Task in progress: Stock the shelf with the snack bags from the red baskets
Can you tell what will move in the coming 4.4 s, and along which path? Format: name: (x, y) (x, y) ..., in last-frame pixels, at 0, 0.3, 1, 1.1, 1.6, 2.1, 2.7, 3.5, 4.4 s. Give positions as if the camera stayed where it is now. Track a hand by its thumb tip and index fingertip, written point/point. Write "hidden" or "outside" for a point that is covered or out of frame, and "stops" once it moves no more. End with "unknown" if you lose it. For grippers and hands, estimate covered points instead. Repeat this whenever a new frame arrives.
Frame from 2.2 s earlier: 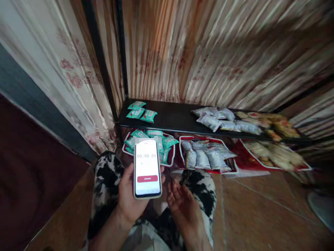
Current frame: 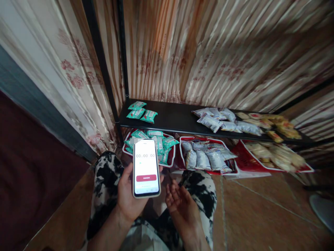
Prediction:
smartphone: (146, 168) (145, 168) (144, 169) (145, 168) (145, 168) (145, 168) (141, 174) (135, 179) (142, 179)
left hand: (134, 165)/(148, 155) (133, 165)/(147, 155) (133, 165)/(146, 155) (133, 165)/(146, 155) (133, 165)/(147, 155) (133, 165)/(148, 156) (127, 172)/(143, 160) (119, 176)/(136, 163) (128, 175)/(143, 163)
right hand: (178, 188)/(175, 182) (177, 187)/(175, 183) (176, 188)/(174, 183) (175, 187)/(174, 182) (175, 187)/(174, 182) (177, 188)/(173, 182) (179, 194)/(175, 188) (178, 198)/(176, 193) (180, 199)/(178, 195)

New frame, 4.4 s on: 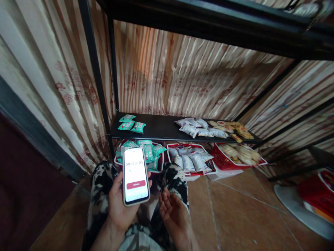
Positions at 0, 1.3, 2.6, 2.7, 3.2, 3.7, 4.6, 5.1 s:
smartphone: (136, 175) (142, 155) (162, 102) (166, 93) (202, 25) outside outside outside
left hand: (124, 174)/(136, 162) (133, 154)/(143, 146) (155, 94)/(166, 92) (159, 83)/(171, 82) (190, 4)/outside outside outside outside
right hand: (169, 194)/(167, 190) (166, 168)/(164, 166) (176, 116)/(179, 119) (181, 108)/(184, 111) (222, 46)/(221, 53) outside/(247, 10) outside outside

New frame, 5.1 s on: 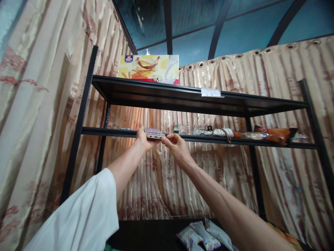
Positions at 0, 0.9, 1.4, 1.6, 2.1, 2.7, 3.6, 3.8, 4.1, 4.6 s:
smartphone: (154, 133) (152, 131) (148, 130) (148, 130) (147, 130) (147, 130) hidden hidden hidden hidden
green snack bag: (100, 234) (100, 234) (100, 234) (100, 234) (100, 234) (100, 234) (96, 230) (97, 230) (99, 221) (106, 213)
left hand: (142, 126)/(156, 127) (143, 123)/(154, 130) (135, 128)/(143, 137) (130, 131)/(138, 140) (115, 151)/(122, 156) (102, 200)/(103, 201) (88, 240)/(88, 238) (88, 242)/(88, 239) (89, 229)/(90, 228) (98, 221)/(99, 215)
right hand: (162, 137)/(166, 139) (160, 130)/(164, 132) (155, 129)/(160, 131) (153, 129)/(159, 132) (156, 135)/(158, 138) (143, 197)/(146, 194) (104, 240)/(98, 232) (101, 243)/(96, 238) (105, 224)/(101, 223) (110, 218)/(110, 217)

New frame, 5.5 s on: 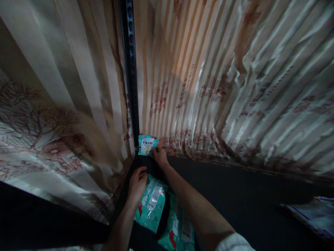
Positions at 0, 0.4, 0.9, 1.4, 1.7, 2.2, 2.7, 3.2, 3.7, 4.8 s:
green snack bag: (178, 227) (178, 227) (177, 230) (192, 226) (200, 220) (164, 174) (146, 159) (142, 152) stops
green snack bag: (152, 204) (151, 202) (151, 203) (163, 211) (168, 222) (164, 215) (164, 215) (164, 215) (164, 215) (186, 220)
left hand: (146, 173)/(147, 168) (147, 177)/(147, 171) (149, 186)/(147, 178) (159, 197)/(158, 184) (175, 211)/(171, 181) (156, 185)/(151, 173) unknown
right hand: (153, 148)/(151, 148) (153, 151)/(154, 147) outside/(180, 221) outside/(194, 225) (219, 238)/(202, 202) (176, 183)/(170, 171) (148, 161)/(149, 154) (145, 154)/(147, 151) (147, 156)/(150, 148) (203, 242)/(197, 226)

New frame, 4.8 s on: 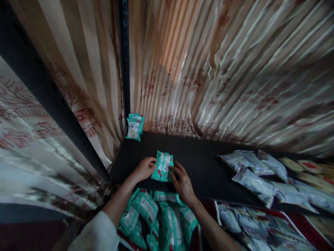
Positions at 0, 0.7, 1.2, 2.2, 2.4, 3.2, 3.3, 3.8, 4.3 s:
green snack bag: hidden (141, 205) (150, 215) (140, 164) (138, 159) (134, 135) (133, 133) (132, 134) (130, 137)
left hand: (154, 165)/(157, 163) (135, 206)/(141, 199) (146, 197)/(151, 189) (138, 156)/(133, 145) (136, 151)/(129, 141) (133, 147)/(131, 140) (132, 146)/(130, 140) (132, 145)/(131, 140) (140, 171)/(144, 167)
right hand: (172, 173)/(169, 168) (147, 219)/(142, 196) (151, 220)/(151, 198) (141, 171)/(141, 167) (138, 165)/(140, 159) (134, 141)/(137, 139) (133, 140)/(136, 138) (132, 141)/(135, 138) (164, 180)/(162, 174)

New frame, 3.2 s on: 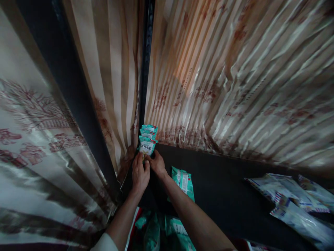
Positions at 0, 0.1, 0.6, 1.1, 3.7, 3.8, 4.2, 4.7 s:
green snack bag: hidden hidden hidden hidden hidden outside (164, 245) (153, 185)
left hand: (146, 161)/(143, 153) (145, 160)/(142, 153) (144, 159)/(143, 153) (155, 194)/(160, 188) outside outside outside/(154, 233) (147, 203)/(144, 189)
right hand: (146, 155)/(149, 152) (145, 154)/(148, 151) (144, 154)/(147, 150) (185, 210)/(181, 200) unknown

